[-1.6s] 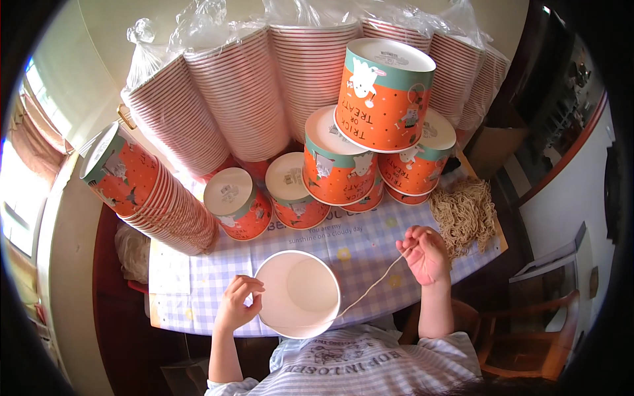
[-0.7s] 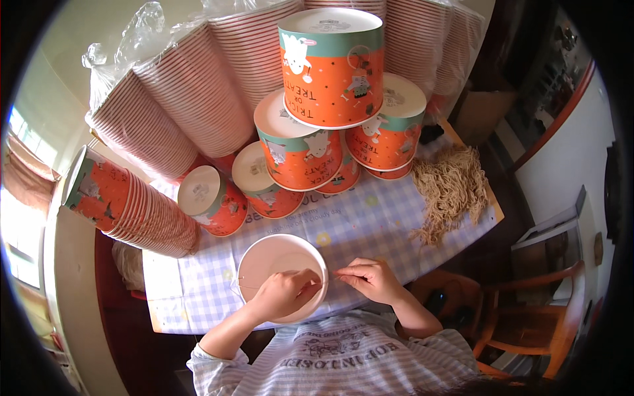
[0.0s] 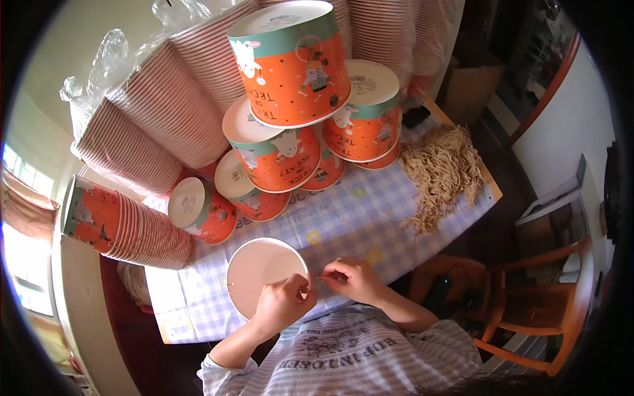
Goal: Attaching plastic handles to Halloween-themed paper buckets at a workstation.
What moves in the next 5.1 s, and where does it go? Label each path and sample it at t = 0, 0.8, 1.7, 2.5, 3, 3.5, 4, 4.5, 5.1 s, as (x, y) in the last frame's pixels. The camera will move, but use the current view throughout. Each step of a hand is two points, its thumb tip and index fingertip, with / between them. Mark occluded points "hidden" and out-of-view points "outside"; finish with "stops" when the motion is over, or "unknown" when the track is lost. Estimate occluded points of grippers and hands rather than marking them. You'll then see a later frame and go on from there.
beige twine handle: (297, 289) (286, 296) (260, 299) (261, 294) (264, 288) (291, 281) (281, 268) (278, 263) (270, 259)
left hand: (313, 290)/(304, 288) (295, 299)/(286, 301) (306, 302)/(296, 301) (312, 290)/(307, 290) (304, 289)/(303, 285) (284, 281)/(280, 275) (313, 291)/(310, 286) (289, 296)/(291, 297) (297, 273)/(306, 261)
right hand: (325, 281)/(324, 272) (299, 288)/(299, 281) (305, 288)/(308, 278) (318, 287)/(312, 279) (327, 302)/(322, 294) (313, 290)/(315, 285) (302, 269)/(300, 274) (308, 261)/(305, 264) (306, 277)/(298, 275)

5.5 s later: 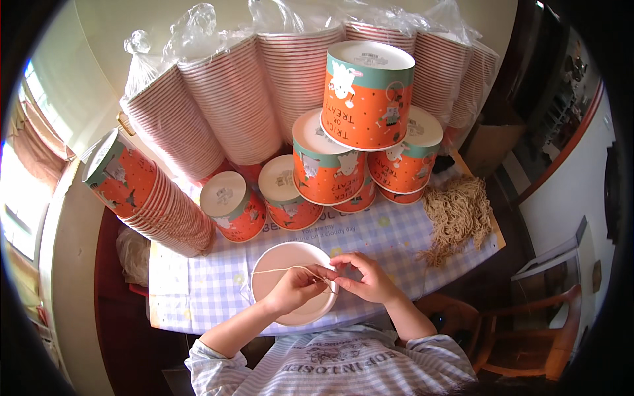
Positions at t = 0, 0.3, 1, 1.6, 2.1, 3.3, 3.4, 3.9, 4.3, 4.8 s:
left hand: (325, 286)/(335, 275) (327, 285)/(334, 278) (326, 282)/(327, 283) (328, 283)/(325, 281) (330, 291)/(328, 283) (325, 285)/(328, 278) (326, 286)/(329, 280) (331, 289)/(331, 283) stops
right hand: (338, 278)/(334, 270) (342, 278)/(343, 273) (326, 311)/(323, 309) (330, 289)/(335, 280) (335, 283)/(342, 272) (336, 285)/(342, 275) (336, 286)/(342, 276) (336, 284)/(341, 276) (338, 283)/(341, 276) (336, 289)/(337, 282)

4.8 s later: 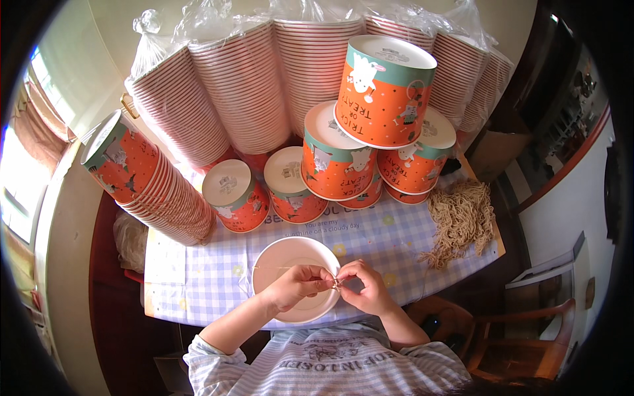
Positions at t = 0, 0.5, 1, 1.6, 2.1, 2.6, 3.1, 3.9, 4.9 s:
orange paper bucket with white interior: (296, 279) (296, 279) (296, 279) (293, 277) (282, 286) (277, 291) (296, 277) stops
beige twine handle: (300, 267) (300, 266) (302, 265) (297, 269) (277, 282) (293, 304) (299, 284) stops
left hand: (330, 284)/(333, 284) (329, 283)/(333, 282) (332, 291)/(337, 280) (330, 285)/(331, 282) (312, 303)/(315, 296) (300, 323)/(300, 320) (296, 309)/(297, 303) (288, 311)/(288, 306) (299, 309)/(292, 303)
right hand: (338, 286)/(341, 279) (337, 286)/(342, 282) (342, 281)/(345, 278) (336, 281)/(339, 276) (321, 289)/(317, 286) (314, 313)/(315, 310) (321, 314)/(323, 303) (301, 315)/(302, 305) (313, 305)/(313, 300)

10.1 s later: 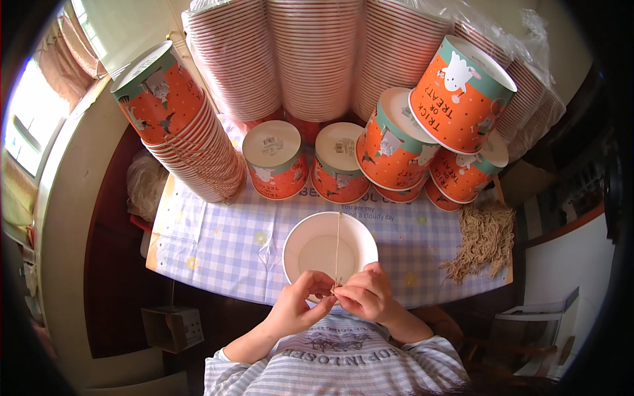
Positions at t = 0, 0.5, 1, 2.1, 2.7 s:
right hand: (335, 292)/(338, 289) (337, 297)/(341, 293) (339, 294)/(338, 292) (335, 305)/(339, 300) (342, 289)/(338, 284)

